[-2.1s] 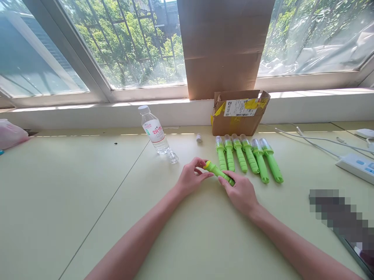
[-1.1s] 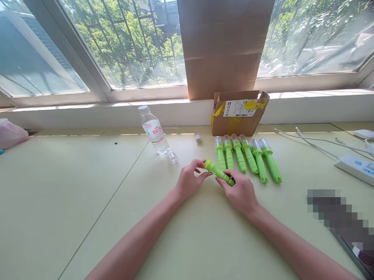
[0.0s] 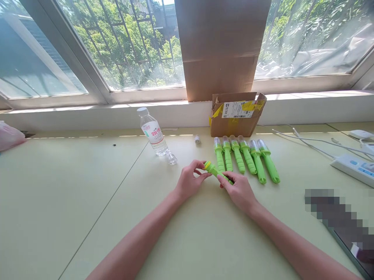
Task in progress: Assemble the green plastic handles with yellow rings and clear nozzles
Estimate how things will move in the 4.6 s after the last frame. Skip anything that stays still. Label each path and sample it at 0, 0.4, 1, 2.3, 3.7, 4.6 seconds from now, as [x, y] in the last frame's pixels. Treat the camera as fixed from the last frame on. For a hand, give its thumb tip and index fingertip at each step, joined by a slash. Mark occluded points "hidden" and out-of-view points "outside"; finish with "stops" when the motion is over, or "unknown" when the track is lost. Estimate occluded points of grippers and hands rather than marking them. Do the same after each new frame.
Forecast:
right hand: [220, 176]/[220, 183] [217, 179]/[220, 181] [220, 178]/[220, 176] [220, 180]/[219, 175] [220, 177]/[219, 180] [219, 178]/[219, 176]

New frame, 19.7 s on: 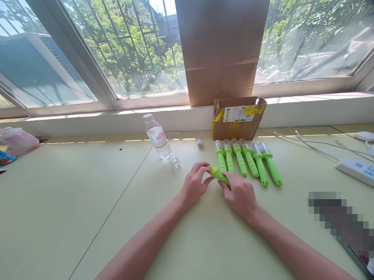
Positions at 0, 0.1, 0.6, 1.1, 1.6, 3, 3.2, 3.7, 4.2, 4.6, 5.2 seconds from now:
small whitish nozzle: [200, 144] [200, 144] [200, 144] [200, 144] [200, 144] [200, 144] [200, 144] [200, 144] [201, 141] [198, 150] [203, 164]
left hand: [212, 177]/[211, 173] [212, 177]/[211, 174] [210, 176]/[211, 173] [211, 177]/[212, 173] [212, 177]/[211, 172] [204, 167]/[204, 168] [204, 164]/[203, 158] [206, 152]/[202, 142] [201, 148]/[205, 144] [203, 157]/[205, 151] [199, 169]/[204, 161]

